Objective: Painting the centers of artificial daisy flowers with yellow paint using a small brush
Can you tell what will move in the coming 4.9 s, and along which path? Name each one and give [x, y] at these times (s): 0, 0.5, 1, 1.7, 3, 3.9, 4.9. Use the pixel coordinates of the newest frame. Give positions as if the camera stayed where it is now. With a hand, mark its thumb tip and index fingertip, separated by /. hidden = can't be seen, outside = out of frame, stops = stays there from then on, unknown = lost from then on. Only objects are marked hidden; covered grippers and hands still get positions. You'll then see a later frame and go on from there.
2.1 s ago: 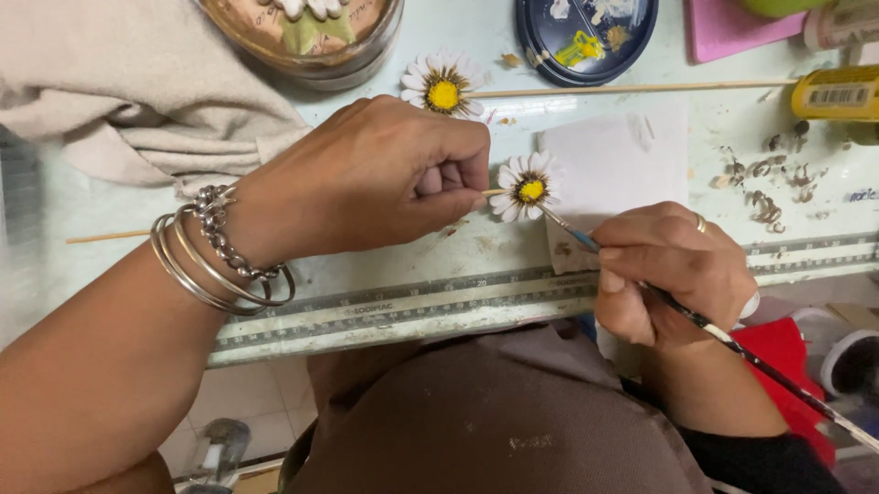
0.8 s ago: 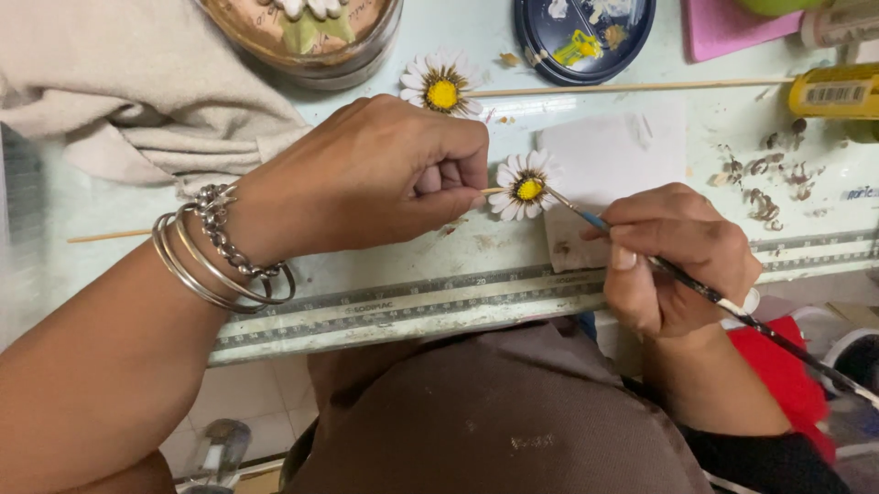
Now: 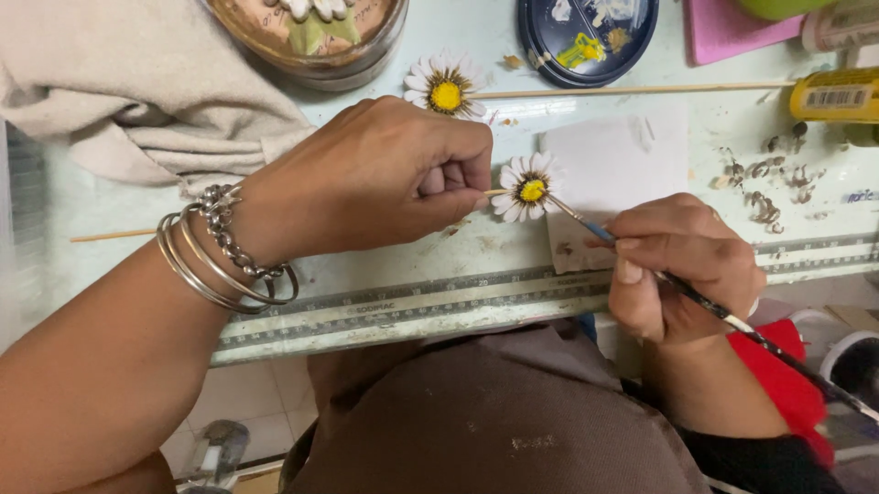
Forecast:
thin paintbrush: [707, 303] [717, 301] [737, 173] [712, 300] [713, 299] [711, 317] [714, 295]
right hand: [626, 257]/[627, 250] [646, 256]/[635, 248] [675, 127]/[655, 118] [628, 251]/[622, 244] [635, 254]/[623, 247] [621, 259]/[611, 255] [637, 245]/[640, 233]

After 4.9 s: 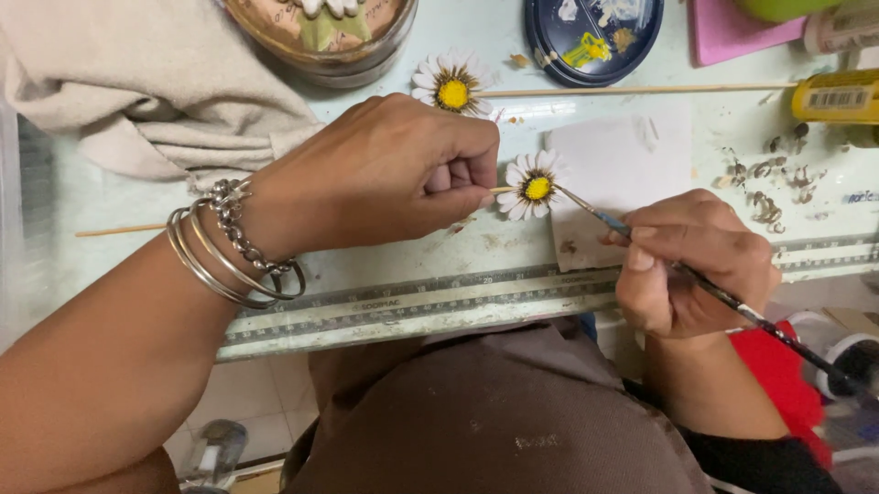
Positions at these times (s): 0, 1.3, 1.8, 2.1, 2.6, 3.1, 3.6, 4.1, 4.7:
thin paintbrush: [717, 292] [712, 301] [747, 251] [769, 185] [820, 104] [778, 110] [763, 87] [726, 101] [726, 97]
right hand: [640, 243]/[643, 232] [632, 255]/[624, 245] [703, 235]/[715, 229] [741, 168]/[749, 157] [802, 96]/[785, 91] [727, 81]/[732, 82] [707, 62]/[716, 53] [657, 67]/[656, 63] [668, 68]/[666, 70]

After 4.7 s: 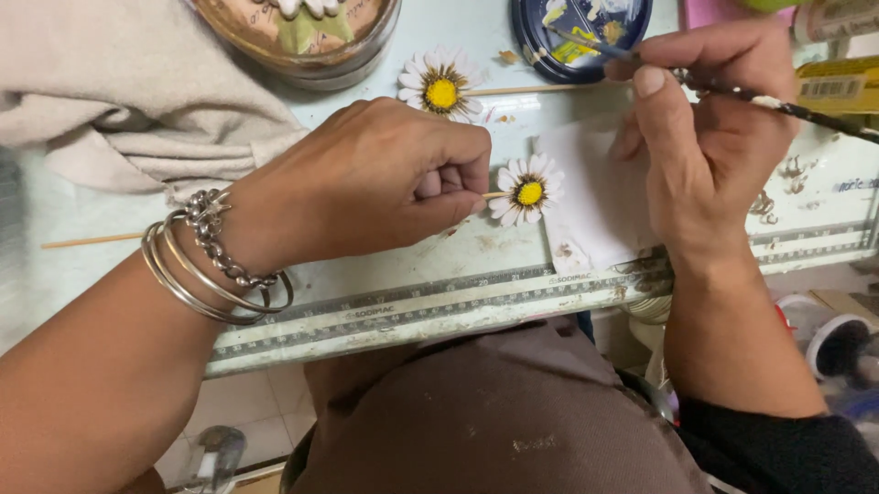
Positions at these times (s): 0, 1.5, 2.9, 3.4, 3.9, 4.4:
thin paintbrush: [721, 89] [720, 96] [720, 224] [721, 229] [720, 228] [716, 238]
right hand: [661, 61]/[658, 62] [665, 70]/[672, 68] [673, 193]/[645, 215] [670, 193]/[631, 217] [671, 190]/[630, 218] [663, 202]/[631, 225]

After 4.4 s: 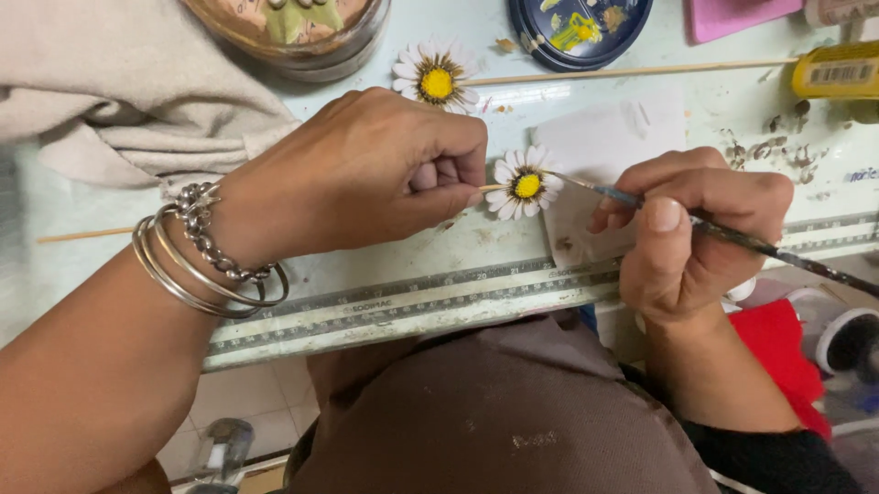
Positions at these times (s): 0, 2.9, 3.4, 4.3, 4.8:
thin paintbrush: [717, 231] hidden [798, 165] [748, 246] [748, 246]
artificial daisy on a wooden stick: [525, 185] [538, 185] [557, 179] [548, 171] [549, 169]
left hand: [462, 191]/[453, 202] [417, 165]/[458, 197] [469, 168]/[482, 194] [434, 163]/[449, 207] [442, 161]/[454, 202]
right hand: [661, 194]/[630, 218] outside [858, 159]/[800, 154] [690, 218]/[674, 218] [691, 223]/[703, 220]

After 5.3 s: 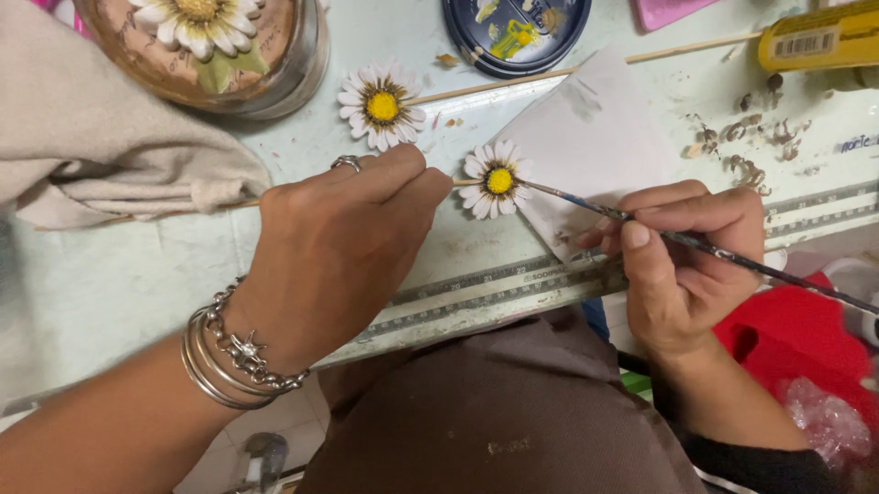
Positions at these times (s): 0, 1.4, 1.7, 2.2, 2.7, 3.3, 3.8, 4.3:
thin paintbrush: [700, 244] outside outside [723, 327] [660, 224] [644, 276] hidden hidden
olive green paint bottle: [854, 80] [854, 80] outside [617, 224] [552, 242] [574, 211] hidden hidden
clear bottle cap: hidden outside [817, 143] [496, 241] [464, 263] [527, 210] hidden hidden
left hand: [380, 183]/[395, 225] [547, 406]/[519, 359] [533, 363]/[475, 325] [498, 312]/[506, 222] [472, 301]/[485, 189] [462, 318]/[519, 242] [381, 56]/[405, 53] [412, 95]/[453, 69]
right hand: [640, 224]/[652, 220] outside [836, 129]/outside [630, 302]/[722, 276] [543, 308]/[587, 224] [585, 352]/[619, 260] unknown

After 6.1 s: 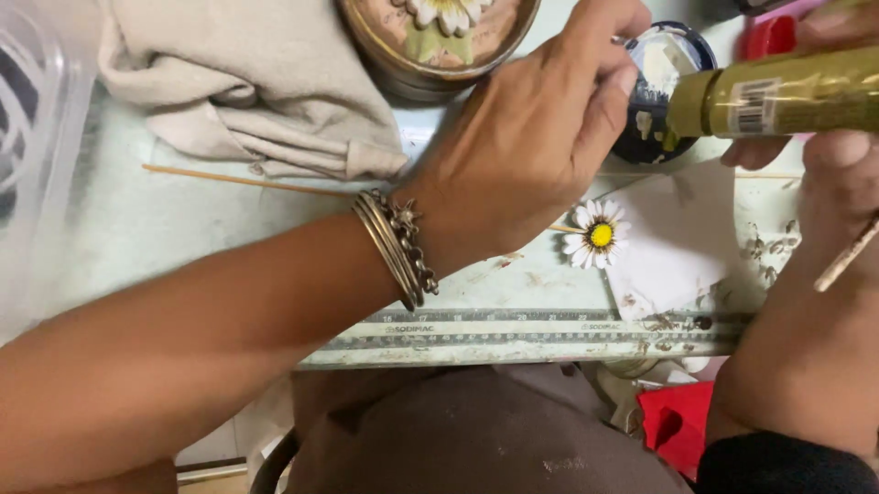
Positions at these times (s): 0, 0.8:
thin paintbrush: [862, 240] [824, 138]
olive green paint bottle: [783, 96] [691, 88]
right hand: [848, 145]/[809, 30] [749, 52]/[764, 93]

